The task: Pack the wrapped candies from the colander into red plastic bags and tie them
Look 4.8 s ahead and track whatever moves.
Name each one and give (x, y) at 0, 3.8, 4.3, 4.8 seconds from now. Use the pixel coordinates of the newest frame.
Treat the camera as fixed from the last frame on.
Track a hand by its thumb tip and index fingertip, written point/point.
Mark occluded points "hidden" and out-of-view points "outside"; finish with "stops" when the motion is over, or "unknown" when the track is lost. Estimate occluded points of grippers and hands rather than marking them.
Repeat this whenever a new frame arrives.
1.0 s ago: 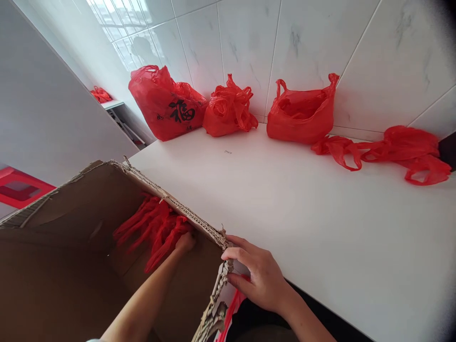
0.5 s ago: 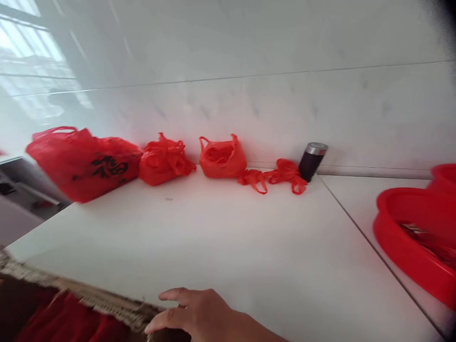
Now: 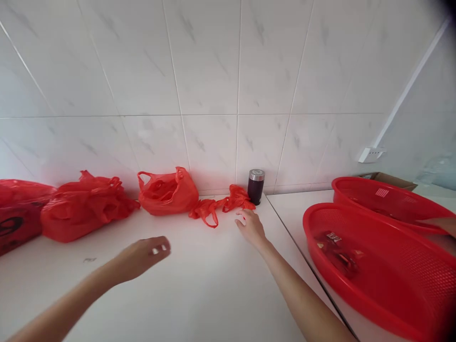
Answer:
large red bag with black character: (18, 211) outside (19, 222) (51, 220)
small red plastic bag: (237, 199) hidden hidden (238, 280)
left hand: (170, 251)/(168, 253) (29, 223)/(18, 221) (107, 207)/(105, 202) (190, 229)/(192, 217)

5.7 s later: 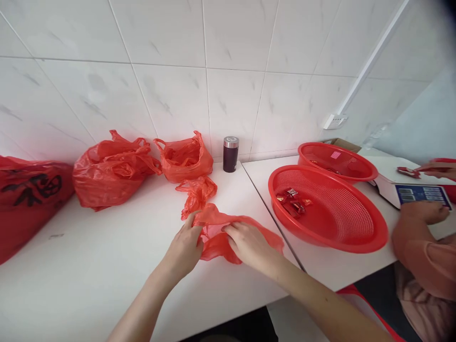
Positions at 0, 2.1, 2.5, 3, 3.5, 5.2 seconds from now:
small red plastic bag: (232, 237) (236, 232) (235, 238) (236, 238) (235, 238) (224, 216)
handful of wrapped candies: (294, 205) (231, 232) (231, 241) (231, 241) (231, 241) hidden
left hand: (195, 238)/(204, 242) (209, 241)/(208, 211) (209, 244)/(210, 213) (211, 239)/(211, 213) (211, 238)/(211, 213) (179, 180)/(183, 168)
right hand: (235, 240)/(222, 237) (225, 238)/(224, 225) (246, 219)/(238, 213) (282, 198)/(282, 186) unknown

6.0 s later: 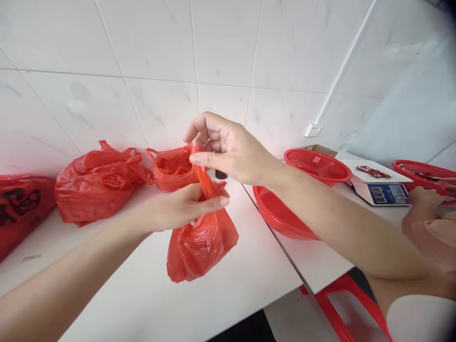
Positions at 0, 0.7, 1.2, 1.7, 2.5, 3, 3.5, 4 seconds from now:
small red plastic bag: (202, 237) (196, 231) (202, 246) (203, 255) (212, 250) (214, 248) (216, 266) (214, 266)
left hand: (222, 195)/(219, 195) (199, 213)/(208, 219) (200, 216)/(215, 203) (174, 252)/(184, 257) (199, 231)/(199, 236) (197, 241)/(201, 241) (214, 258)/(213, 245) (205, 250)/(202, 254)
right hand: (197, 161)/(193, 145) (215, 183)/(203, 179) (216, 203)/(220, 214) (246, 199)/(247, 206) (224, 219)/(221, 226) (229, 220)/(227, 224) (226, 254)/(225, 243) (223, 245)/(228, 244)

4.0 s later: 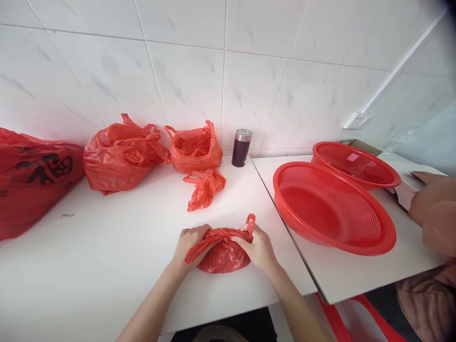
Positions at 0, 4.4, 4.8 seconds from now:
small red plastic bag: (205, 187) (212, 201) (226, 219)
red colander with pink sticker: (356, 165) (337, 241) (307, 194)
left hand: (216, 236)/(212, 239) (207, 215)/(206, 215) (224, 238)/(223, 228)
right hand: (236, 234)/(240, 234) (383, 237)/(383, 234) (280, 263)/(283, 239)

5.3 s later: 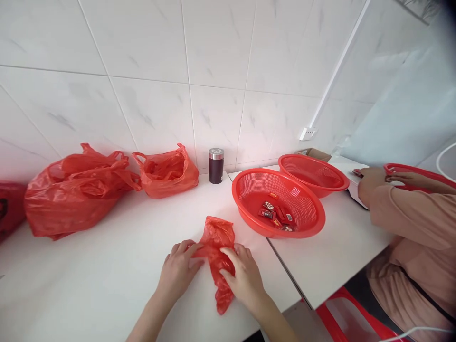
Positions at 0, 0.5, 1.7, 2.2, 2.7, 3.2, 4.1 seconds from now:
small red plastic bag: (218, 256) (194, 274) (200, 260) (202, 257) (208, 263) (210, 259) (215, 252)
handful of wrapped candies: (276, 216) (276, 216) (276, 216) (276, 216) (276, 216) (271, 204) (211, 257)
left hand: (196, 260)/(201, 247) (155, 238)/(163, 237) (149, 246)/(141, 243) (175, 277)/(183, 261) (181, 268)/(187, 257) unknown
right hand: (230, 266)/(223, 249) (263, 259)/(245, 242) (212, 263)/(211, 272) (232, 264)/(213, 240) (257, 202)/(253, 184) (268, 212)/(264, 204) (214, 229)/(208, 216)

